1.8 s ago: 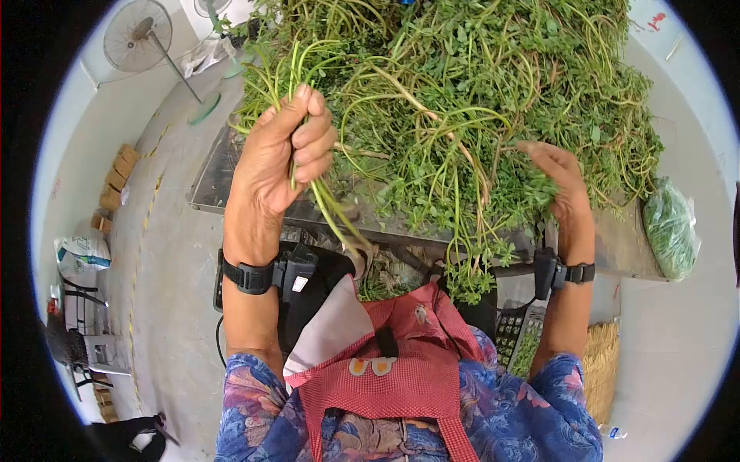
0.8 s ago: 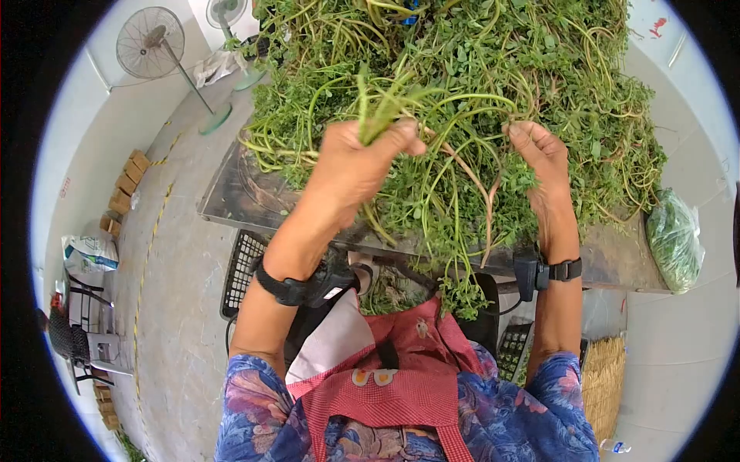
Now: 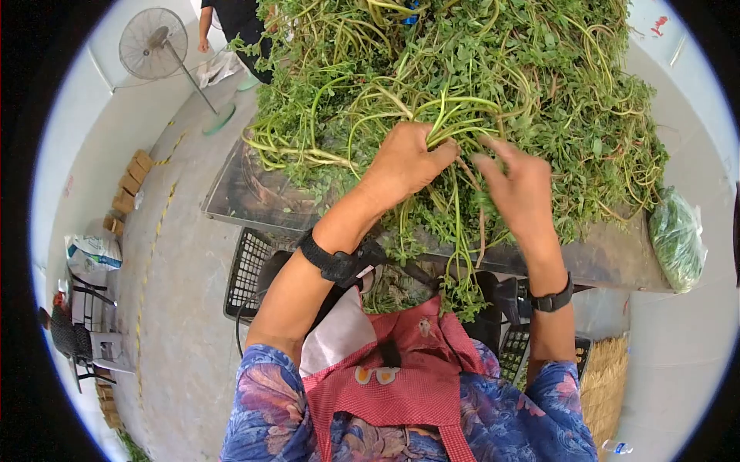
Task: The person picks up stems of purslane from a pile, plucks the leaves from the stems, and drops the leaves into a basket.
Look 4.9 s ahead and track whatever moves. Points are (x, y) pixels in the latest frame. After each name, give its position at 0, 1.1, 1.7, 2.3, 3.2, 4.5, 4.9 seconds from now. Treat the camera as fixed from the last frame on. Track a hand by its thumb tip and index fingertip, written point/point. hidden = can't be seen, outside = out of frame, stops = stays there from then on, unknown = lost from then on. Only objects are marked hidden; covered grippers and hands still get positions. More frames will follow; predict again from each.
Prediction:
bunch of purslane stems: (425, 141) (377, 119) (377, 149) (371, 154) (376, 165) (342, 176) (330, 166)
handful of purslane leaves: hidden hidden (462, 211) (439, 210) (453, 225) (505, 245) (464, 223)
left hand: (453, 149)/(450, 151) (398, 112)/(403, 128) (405, 121)/(424, 134) (399, 130)/(417, 145) (406, 135)/(426, 143) (346, 121)/(361, 126) (324, 122)/(336, 122)
right hand: (485, 153)/(489, 140) (504, 147)/(511, 144) (435, 150)/(423, 161) (429, 157)/(428, 164) (430, 175)/(424, 165) (496, 194)/(483, 199) (451, 185)/(449, 161)

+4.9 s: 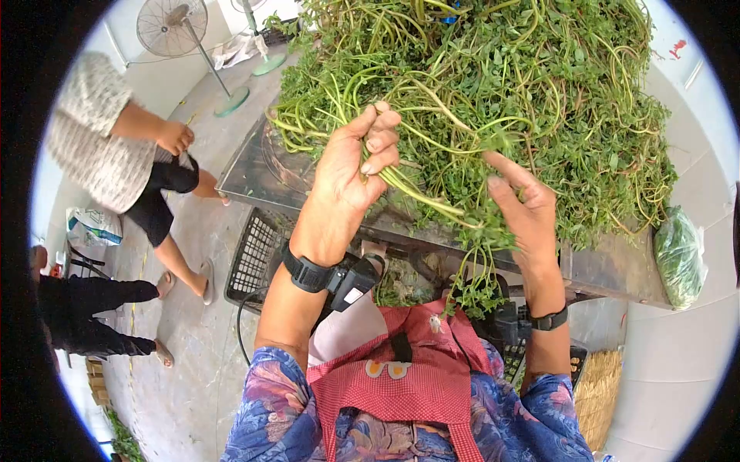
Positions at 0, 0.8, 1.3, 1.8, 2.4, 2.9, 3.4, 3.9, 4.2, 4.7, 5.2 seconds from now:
bunch of purslane stems: (370, 150) (415, 155) (397, 147) (404, 150) (396, 154) (413, 155) (401, 151) (389, 145) (401, 138) (288, 136) (205, 254)
handful of purslane leaves: (497, 219) hidden hidden hidden (533, 177) (523, 181) (514, 185) (505, 188) (561, 184) (629, 181) (578, 210)
left hand: (369, 106)/(381, 107) (439, 167)/(443, 165) (438, 139)/(444, 145) (443, 147)/(442, 154) (443, 149)/(445, 154) (451, 161)/(449, 166) (439, 147)/(439, 159) (428, 135)/(433, 149) (442, 136)/(443, 150) (318, 129)/(310, 150) (208, 240)/(213, 253)
right hand: (489, 181)/(486, 159) (464, 168)/(465, 152) (467, 157)/(472, 136) (468, 154)/(469, 146) (538, 125)/(530, 123) (473, 150)/(475, 144) (515, 112)/(519, 115) (495, 142)/(496, 144) (472, 157)/(470, 149) (652, 160)/(636, 151) (576, 177)/(573, 167)

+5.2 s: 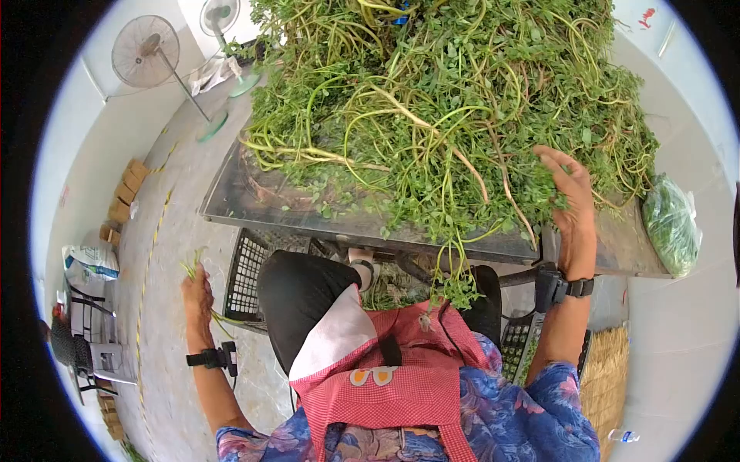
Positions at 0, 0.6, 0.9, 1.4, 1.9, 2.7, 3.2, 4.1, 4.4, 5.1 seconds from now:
handful of purslane leaves: (549, 191) (504, 185) (508, 184) (504, 178) (476, 166) (489, 154) (500, 145) (392, 152) (400, 159) (426, 166)
short branching purslane stem: hidden hidden hidden (456, 156) (455, 115) (437, 121) (348, 91) (368, 109) (376, 115) (384, 135)
left hand: (198, 264)/(204, 276) (262, 181)/(255, 167) (387, 134)/(386, 123) (445, 163)/(446, 159) (442, 103)/(444, 94) (405, 92)/(402, 93) (322, 70)/(327, 84) (350, 93)/(362, 93) (365, 104)/(370, 103) (378, 105)/(381, 111)
right hand: (542, 156)/(539, 147) (489, 147)/(486, 145) (501, 143)/(503, 133) (501, 143)/(491, 147) (470, 128)/(468, 122) (463, 126)/(467, 122) (491, 90)/(492, 84) (379, 105)/(381, 101) (390, 118)/(390, 118) (412, 121)/(408, 121)

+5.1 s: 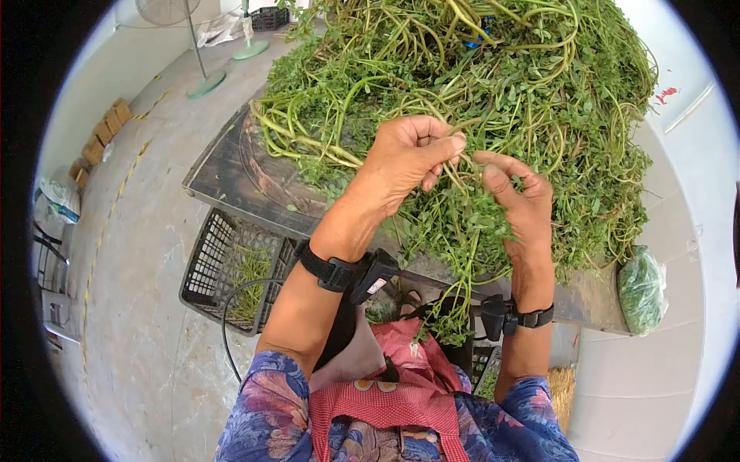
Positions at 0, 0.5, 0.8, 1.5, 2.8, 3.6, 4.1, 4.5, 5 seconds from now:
handful of purslane leaves: (486, 216) (517, 209) (514, 233) (487, 224) (531, 220) (500, 236) (480, 233) (509, 240) (559, 245)
short branching purslane stem: (453, 171) (446, 170) (441, 180) (454, 184) (440, 162) (418, 145) (413, 142) (434, 173) (336, 153)
left hand: (463, 139)/(458, 144) (458, 138)/(453, 146) (458, 144)/(455, 150) (467, 148)/(460, 156) (439, 123)/(441, 131) (428, 121)/(436, 129) (421, 116)/(430, 124) (441, 131)/(445, 136) (352, 134)/(359, 131)
right hand: (487, 167)/(479, 163) (529, 166)/(519, 172) (527, 192)/(518, 192) (488, 187)/(479, 187) (541, 178)/(531, 177) (482, 207)/(488, 200) (478, 196)/(480, 194) (512, 194)/(514, 193) (570, 206)/(559, 194)

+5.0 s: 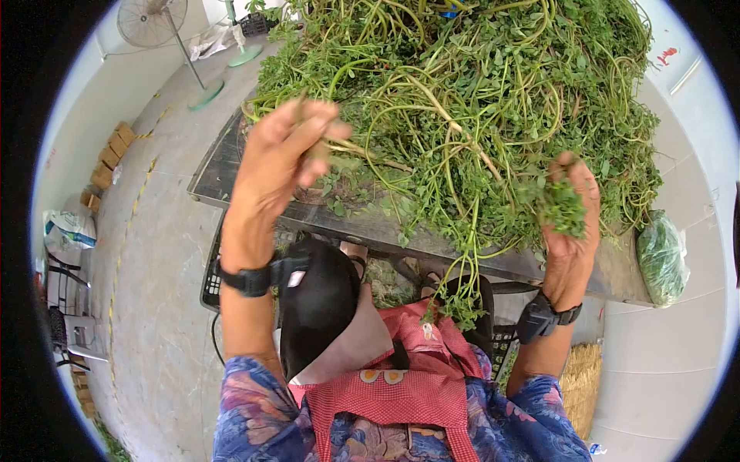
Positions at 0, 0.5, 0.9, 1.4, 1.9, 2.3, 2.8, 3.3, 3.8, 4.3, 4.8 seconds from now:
handful of purslane leaves: (562, 208) (616, 276) (583, 355) (550, 388) hidden hidden hidden hidden hidden hidden hidden
long purslane stem with pinkish end: hidden (512, 183) (512, 183) (506, 160) (515, 112) (507, 57) outside (418, 103) (412, 137) (416, 128) (408, 125)
left hand: (324, 116)/(333, 113) (235, 280)/(234, 280) (286, 154)/(282, 150) (510, 108)/(488, 88) (484, 66)/(484, 76) (454, 13)/(472, 28) outside (372, 80)/(392, 89) (367, 101)/(390, 111) (404, 132)/(413, 133) (380, 117)/(396, 117)
right hand: (569, 163)/(556, 152) (634, 254)/(629, 249) (593, 351)/(588, 349) (557, 380)/(552, 381) (620, 312)/(619, 309) (552, 180)/(543, 128) outside (416, 177)/(407, 142) (455, 145)/(451, 128) (432, 120)/(420, 122) (403, 140)/(399, 137)

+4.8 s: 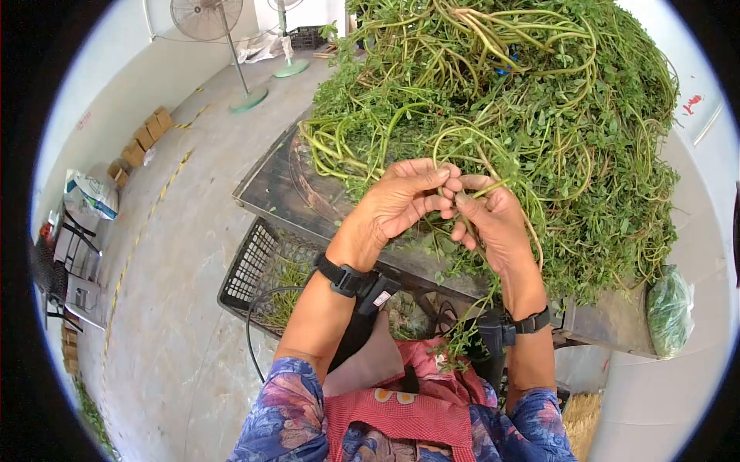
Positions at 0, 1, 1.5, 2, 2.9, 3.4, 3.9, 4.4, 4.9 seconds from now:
long purslane stem with pinkish end: (457, 173) (441, 146) (449, 149) (452, 159) (484, 218) (492, 206) (489, 209) (489, 201) (486, 214)
small tuft of purslane leaves: hidden hidden hidden hidden hidden (533, 226) (592, 199) (547, 233) hidden
left hand: (441, 168)/(453, 169) (415, 143)/(423, 147) (421, 151)/(432, 158) (440, 166)/(447, 169) (478, 216)/(476, 222) (480, 217)/(481, 218) (476, 203)/(477, 222) (466, 181)/(488, 210) (478, 206)/(483, 225)
right hand: (460, 192)/(454, 187) (545, 215)/(565, 225) (552, 220)/(571, 214) (558, 182)/(556, 177) (509, 246)/(511, 254) (524, 236)/(524, 243) (585, 187)/(580, 193) (527, 221)/(516, 219) (507, 232)/(504, 232)

